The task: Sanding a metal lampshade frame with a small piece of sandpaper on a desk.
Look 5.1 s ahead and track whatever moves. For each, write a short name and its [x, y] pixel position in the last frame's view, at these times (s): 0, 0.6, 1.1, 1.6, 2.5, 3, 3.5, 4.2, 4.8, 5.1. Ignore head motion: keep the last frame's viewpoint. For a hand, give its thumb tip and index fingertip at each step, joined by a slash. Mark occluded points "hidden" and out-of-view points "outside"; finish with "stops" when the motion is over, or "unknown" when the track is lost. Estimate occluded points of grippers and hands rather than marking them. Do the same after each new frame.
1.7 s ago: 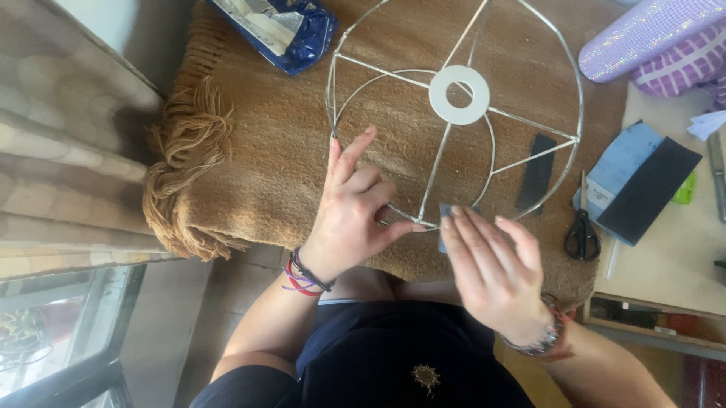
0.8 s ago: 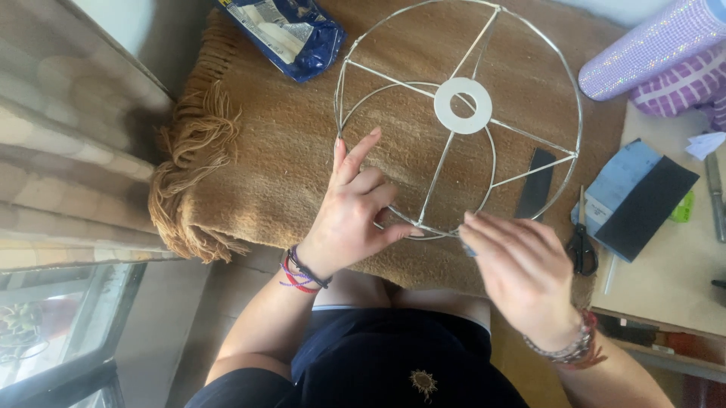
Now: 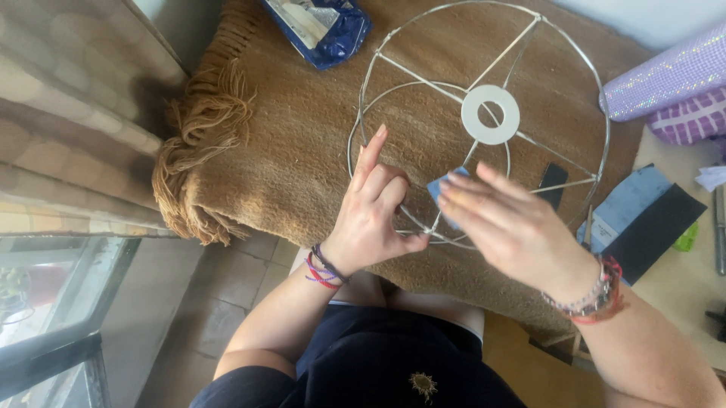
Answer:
white wire lampshade frame: [476, 125] [479, 122] [478, 123] [479, 122] [480, 124] [479, 125] [524, 139] [527, 145] [444, 132] [442, 135]
small blue-backed sandpaper piece: [447, 193] [438, 216] [436, 215] [439, 214] [436, 227] [510, 191] [589, 202] [574, 203] [485, 229] [447, 226]
left hand: [433, 228]/[404, 198] [431, 225]/[402, 203] [428, 226]/[402, 204] [433, 226]/[404, 199] [434, 229]/[405, 200] [423, 235]/[417, 193] [493, 263]/[464, 242] [512, 320]/[492, 302] [443, 265]/[421, 261] [439, 266]/[416, 264]
right hand: [460, 221]/[439, 208] [451, 239]/[430, 223] [451, 236]/[430, 219] [451, 229]/[432, 219] [447, 226]/[432, 225] [524, 190]/[509, 184] [606, 215]/[597, 204] [591, 227]/[570, 206] [503, 239]/[491, 228] [462, 240]/[447, 227]

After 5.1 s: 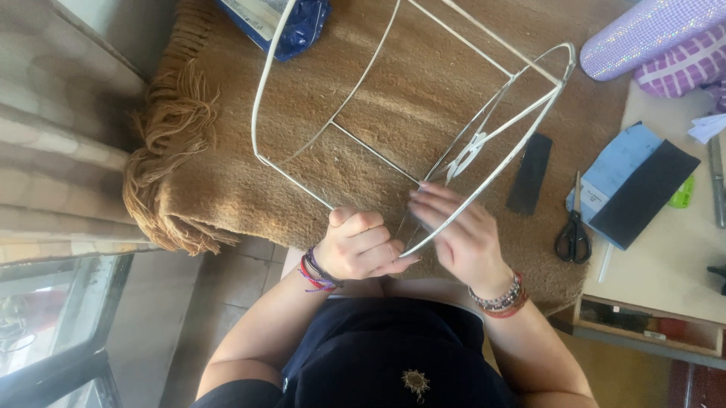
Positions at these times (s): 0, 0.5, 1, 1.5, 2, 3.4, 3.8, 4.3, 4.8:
white wire lampshade frame: [403, 113] [405, 109] [406, 107] [406, 109] [406, 104] [414, 105] [415, 101] [407, 97] [409, 70]
small blue-backed sandpaper piece: [417, 209] [423, 200] [406, 221] hidden hidden hidden [438, 182] [405, 208] [530, 176]
left hand: [413, 250]/[391, 250] [416, 259]/[395, 250] [412, 257]/[390, 248] [414, 261]/[387, 247] [413, 265]/[386, 246] [413, 262]/[391, 233] [415, 261]/[391, 233] [413, 260]/[387, 233] [428, 223]/[424, 199]
right hand: [434, 221]/[417, 209] [435, 230]/[415, 219] [428, 237]/[408, 226] [422, 243]/[405, 234] [423, 243]/[408, 232] [418, 239]/[402, 231] [447, 206]/[433, 191] [437, 217]/[418, 214] [555, 196]/[541, 173]

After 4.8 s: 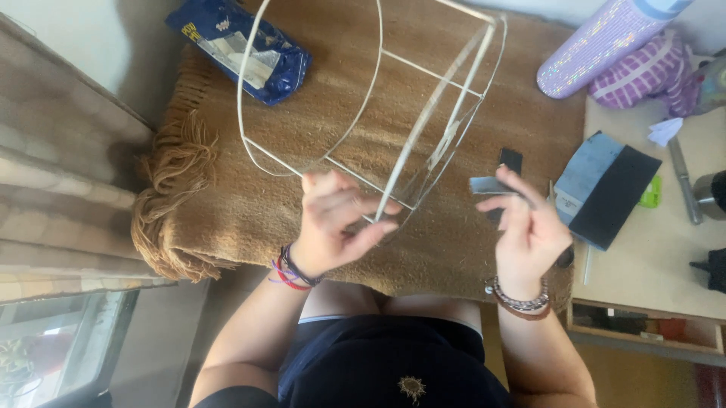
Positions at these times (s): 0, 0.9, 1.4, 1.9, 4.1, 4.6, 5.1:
white wire lampshade frame: [369, 104] [399, 135] [399, 133] [404, 141] stops
small blue-backed sandpaper piece: [492, 186] [477, 156] [480, 142] [481, 140] [376, 172] [358, 201] [359, 189]
left hand: [399, 232]/[394, 211] [355, 214]/[354, 211] [357, 212]/[377, 211] [301, 179]/[334, 172] [347, 220]/[356, 248] stops
right hand: [516, 201]/[501, 182] [471, 159]/[474, 152] [480, 140]/[475, 135] [476, 141]/[472, 133] [373, 191]/[363, 181] [354, 218]/[357, 201] [366, 205]/[351, 202]

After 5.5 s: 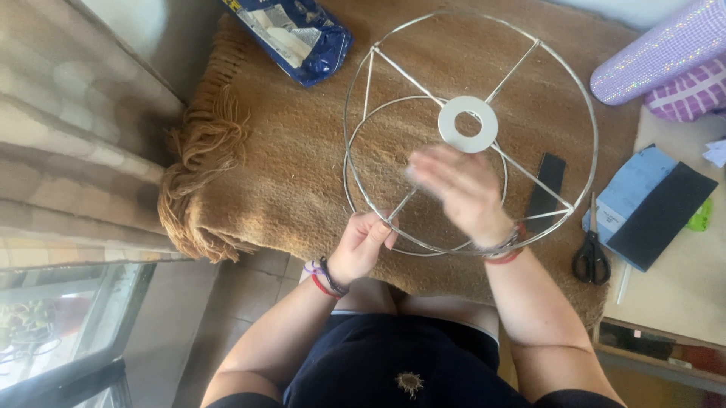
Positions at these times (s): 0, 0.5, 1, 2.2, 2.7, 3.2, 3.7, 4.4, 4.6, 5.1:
white wire lampshade frame: [459, 138] [461, 137] [456, 136] [478, 116] [470, 113] [478, 115] stops
small blue-backed sandpaper piece: [413, 177] [412, 225] [457, 188] [453, 238] [453, 223] [461, 223] [453, 249] [469, 226] [490, 212] [487, 211]
left hand: [387, 218]/[390, 246] [396, 220]/[396, 247] [376, 217]/[389, 208] [482, 228]/[510, 203] [427, 259]/[401, 229] [439, 260]/[408, 231] stops
right hand: [421, 194]/[398, 187] [406, 211]/[385, 210] [458, 200]/[440, 185] [460, 219]/[447, 211] [455, 224]/[438, 208] [481, 233]/[450, 214] [474, 236]/[446, 226] [487, 233]/[463, 221] [495, 228]/[471, 216] [493, 230]/[462, 219]

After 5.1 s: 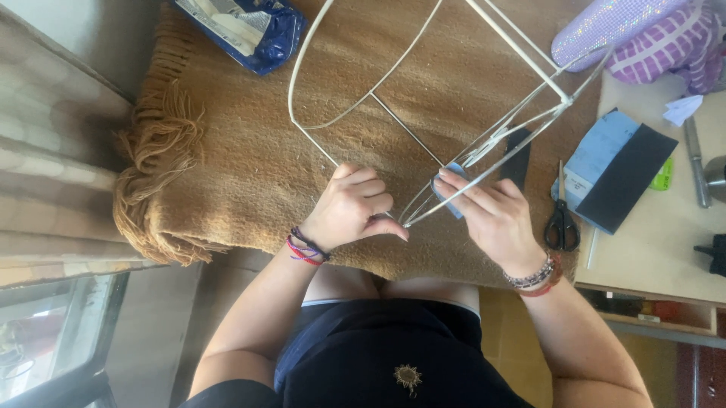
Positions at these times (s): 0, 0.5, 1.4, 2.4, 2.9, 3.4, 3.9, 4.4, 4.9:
white wire lampshade frame: [434, 91] [440, 83] [441, 76] [442, 81] [468, 82] [452, 116] [447, 119] [396, 92] [385, 128]
small blue-backed sandpaper piece: [451, 188] [451, 185] [429, 204] [425, 218] [473, 173] [451, 196] [430, 210] [448, 219] [380, 178]
left hand: [407, 241]/[376, 214] [418, 233]/[382, 207] [419, 228]/[382, 204] [415, 235]/[381, 208] [437, 238]/[404, 205] [412, 257]/[416, 233] [368, 194]/[387, 210] [360, 190]/[356, 201] [360, 236]/[363, 233]
right hand: [459, 206]/[427, 198] [456, 201]/[435, 188] [446, 208]/[421, 203] [452, 199]/[424, 196] [495, 180]/[466, 168] [467, 197]/[446, 181] [444, 213]/[424, 197] [464, 220]/[445, 208] [393, 179]/[373, 171]

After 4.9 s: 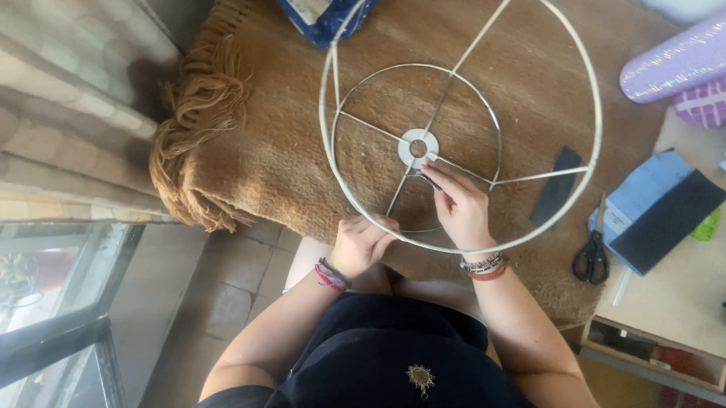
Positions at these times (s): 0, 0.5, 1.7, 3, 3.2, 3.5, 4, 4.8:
white wire lampshade frame: [445, 127] [442, 130] [442, 128] [550, 147] [505, 121] [528, 126] [533, 131] [542, 139]
small blue-backed sandpaper piece: [427, 177] [391, 197] [386, 200] [474, 173] [478, 162] [507, 158] [476, 156] hidden
left hand: [398, 232]/[399, 229] [395, 236]/[396, 239] [392, 238]/[395, 238] [430, 252]/[438, 210] [390, 154]/[327, 116] [380, 116]/[401, 114] [359, 134]/[384, 179] [380, 145]/[377, 196]
right hand: [439, 180]/[422, 169] [408, 206]/[394, 202] [406, 212]/[390, 206] [488, 181]/[479, 168] [505, 171]/[498, 160] [514, 165]/[506, 155] [494, 164]/[484, 150] [405, 202]/[381, 196]

